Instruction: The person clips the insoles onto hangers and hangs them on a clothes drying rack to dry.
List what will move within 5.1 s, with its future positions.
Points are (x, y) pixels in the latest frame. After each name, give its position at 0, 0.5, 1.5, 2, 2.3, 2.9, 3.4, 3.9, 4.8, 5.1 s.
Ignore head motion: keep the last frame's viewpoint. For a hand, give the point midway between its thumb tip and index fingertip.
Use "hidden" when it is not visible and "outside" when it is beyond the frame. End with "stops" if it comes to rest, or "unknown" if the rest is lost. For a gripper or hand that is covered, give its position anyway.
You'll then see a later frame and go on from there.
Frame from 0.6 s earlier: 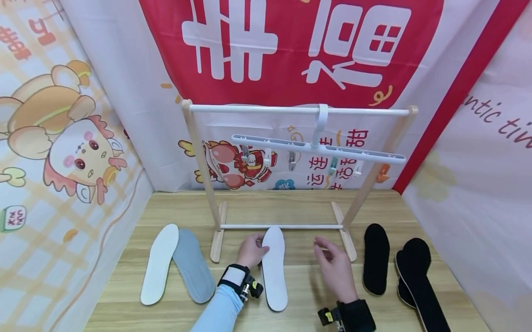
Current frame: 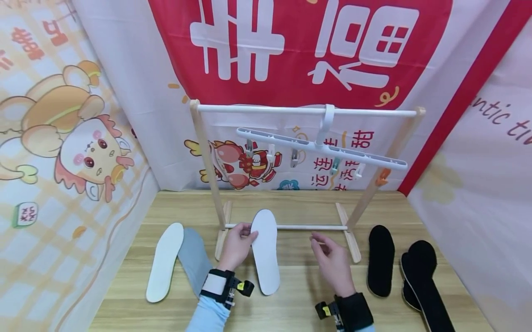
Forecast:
white insole: (265, 251) (254, 237) (257, 231) (255, 231) (255, 231) (252, 230) (249, 228) (240, 222) (231, 221) (232, 221)
white plastic clip hanger: (321, 148) (321, 148) (321, 148) (321, 148) (323, 149) (318, 149) (316, 151) (312, 152) (301, 152) (301, 151)
left hand: (252, 228) (238, 218) (241, 213) (240, 214) (240, 213) (237, 212) (233, 210) (223, 204) (215, 201) (217, 201)
right hand: (307, 237) (295, 221) (253, 164) (245, 147) (246, 144) (243, 148) (237, 151) (232, 156) (225, 161) (226, 161)

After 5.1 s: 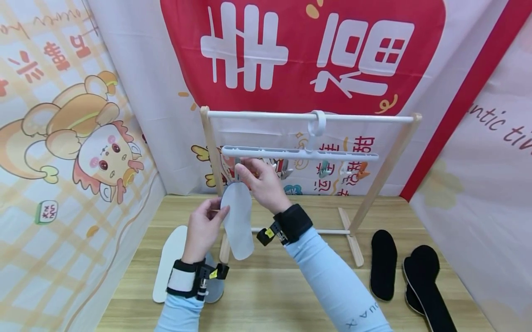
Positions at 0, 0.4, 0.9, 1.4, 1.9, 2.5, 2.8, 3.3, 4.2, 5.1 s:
right hand: (233, 163) (233, 164) (234, 166) (236, 165) (237, 165) (238, 164) (238, 164) (240, 166) (236, 168) (275, 200)

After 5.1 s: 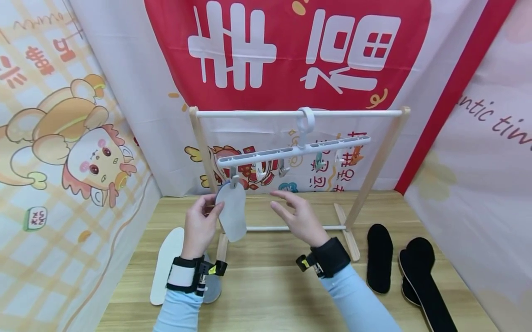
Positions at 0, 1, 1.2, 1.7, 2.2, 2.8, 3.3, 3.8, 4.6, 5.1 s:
white insole: (232, 211) (251, 199) stops
left hand: (218, 199) (225, 208) (223, 211) (210, 234) (207, 252) (230, 270) (249, 276) (260, 275) (267, 269) (267, 269)
right hand: (267, 198) (308, 221) (311, 225) (325, 234) (346, 244) (375, 256) (382, 259) (381, 254) (374, 243) (383, 238)

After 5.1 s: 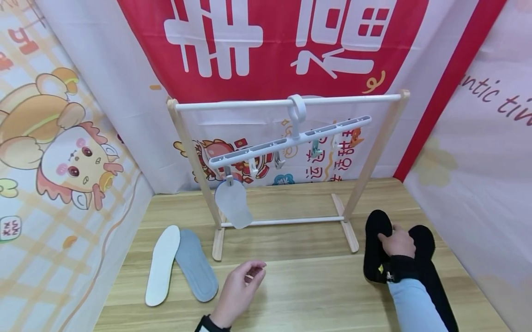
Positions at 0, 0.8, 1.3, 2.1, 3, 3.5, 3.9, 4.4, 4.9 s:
black insole: (376, 245) (383, 242) (374, 243) (362, 240) (344, 240) (333, 241) (325, 239) (312, 234) (294, 228)
left hand: (262, 267) (258, 252) (255, 239) (251, 216) (248, 189) (247, 172) (245, 160) (244, 156) (245, 155)
right hand: (382, 229) (389, 227) (381, 227) (366, 224) (345, 223) (335, 224) (327, 221) (314, 218) (296, 213)

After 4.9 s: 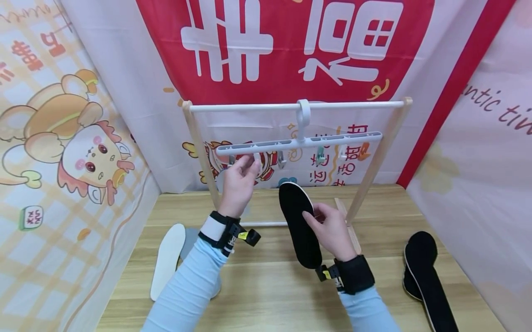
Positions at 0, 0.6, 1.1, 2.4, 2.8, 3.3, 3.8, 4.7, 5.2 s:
black insole: (300, 225) (288, 221) (283, 217) (274, 213) (273, 213) (269, 209) (267, 205) (263, 197) (260, 193)
left hand: (253, 155) (254, 158) (254, 159) (253, 159) (253, 159) (250, 165) (244, 183) (224, 220) (220, 228)
right hand: (301, 214) (288, 209) (285, 208) (276, 201) (274, 202) (273, 201) (271, 198) (270, 195) (279, 196)

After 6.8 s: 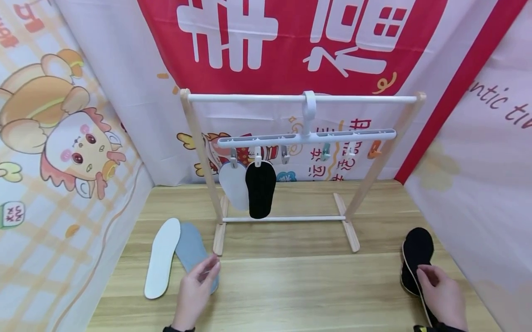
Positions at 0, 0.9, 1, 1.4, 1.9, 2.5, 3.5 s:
black insole: (421, 268) (425, 276) (424, 276) (423, 276) (426, 283) (419, 266) (367, 252)
left hand: (214, 258) (237, 277) stops
right hand: (415, 268) (422, 264) (421, 265) (420, 265) (428, 262) (425, 253) (372, 245)

